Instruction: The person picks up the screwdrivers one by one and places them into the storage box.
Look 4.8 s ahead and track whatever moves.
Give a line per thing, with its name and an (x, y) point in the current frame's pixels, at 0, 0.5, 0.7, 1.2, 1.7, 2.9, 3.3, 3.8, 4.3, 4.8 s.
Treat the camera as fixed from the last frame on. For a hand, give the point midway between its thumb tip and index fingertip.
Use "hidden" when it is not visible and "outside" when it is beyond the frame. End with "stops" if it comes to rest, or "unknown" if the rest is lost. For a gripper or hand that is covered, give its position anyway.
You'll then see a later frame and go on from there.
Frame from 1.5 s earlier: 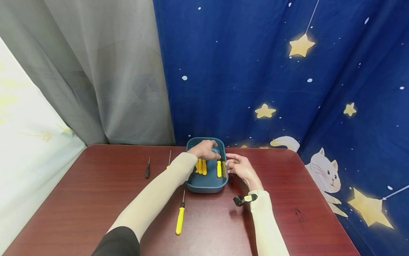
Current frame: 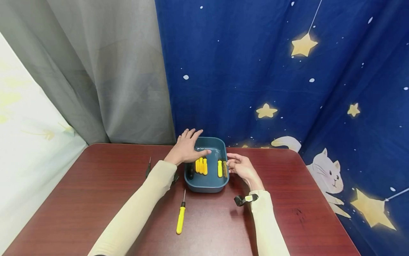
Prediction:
small black screwdriver: (149, 169) hidden hidden hidden hidden (149, 163) (150, 163) (151, 161) (156, 158) (167, 155)
left hand: (202, 141) (186, 138) (179, 139) (164, 141) (153, 149) (146, 166) (147, 167) (146, 164) (152, 156) (163, 153)

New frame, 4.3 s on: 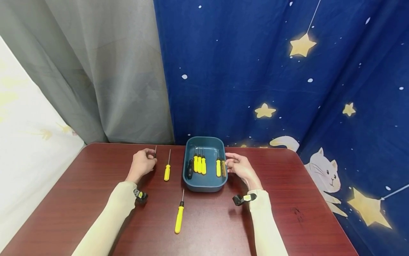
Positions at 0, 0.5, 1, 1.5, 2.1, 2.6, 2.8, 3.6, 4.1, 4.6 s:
small black screwdriver: (155, 158) (166, 155) (172, 153) (180, 151) (189, 151) (198, 150) (201, 151) (207, 157) (209, 161) (211, 161)
left hand: (150, 156) (161, 153) (168, 151) (177, 150) (186, 149) (194, 150) (197, 150) (205, 154) (206, 156) (209, 155)

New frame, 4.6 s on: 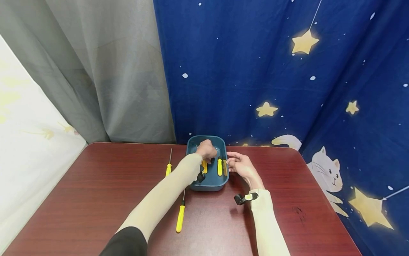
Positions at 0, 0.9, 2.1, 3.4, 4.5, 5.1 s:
left hand: (210, 154) (214, 156) (217, 156) (211, 147) (183, 140) (172, 148)

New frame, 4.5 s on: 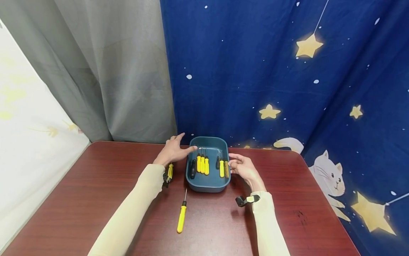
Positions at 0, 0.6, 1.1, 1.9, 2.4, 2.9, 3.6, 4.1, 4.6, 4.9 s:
yellow-handled screwdriver: (171, 167) (171, 167) (172, 168) (172, 167) (171, 168) (171, 167) (174, 158) (183, 155) (190, 153) (196, 155)
left hand: (185, 140) (174, 148) (170, 159) (168, 168) (168, 167) (167, 163) (170, 155) (178, 153) (187, 152) (192, 153)

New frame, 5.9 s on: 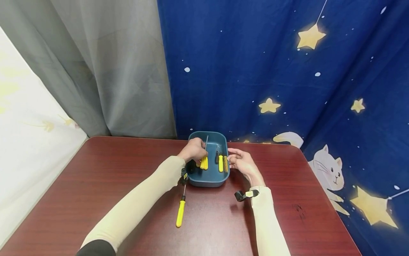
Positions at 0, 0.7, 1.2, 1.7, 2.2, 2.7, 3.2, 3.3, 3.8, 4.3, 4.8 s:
yellow-handled screwdriver: (205, 155) (212, 162) (214, 165) stops
left hand: (200, 155) (210, 159) (212, 162) (213, 164) (215, 165) (215, 166) (215, 163) (216, 161) (216, 150) (208, 138) (192, 139)

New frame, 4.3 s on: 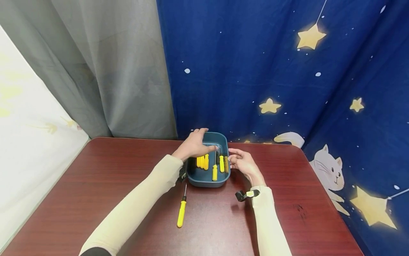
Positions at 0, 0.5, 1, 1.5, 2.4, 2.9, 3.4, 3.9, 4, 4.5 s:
yellow flathead screwdriver with black collar: (183, 206) (183, 206) (183, 206) (183, 206) (183, 206) (183, 206) (183, 205) (178, 201) (177, 198) (171, 185)
left hand: (209, 139) (193, 139) (184, 151) (181, 171) (181, 193) (183, 201) (181, 202) (177, 195) (176, 192) (169, 179)

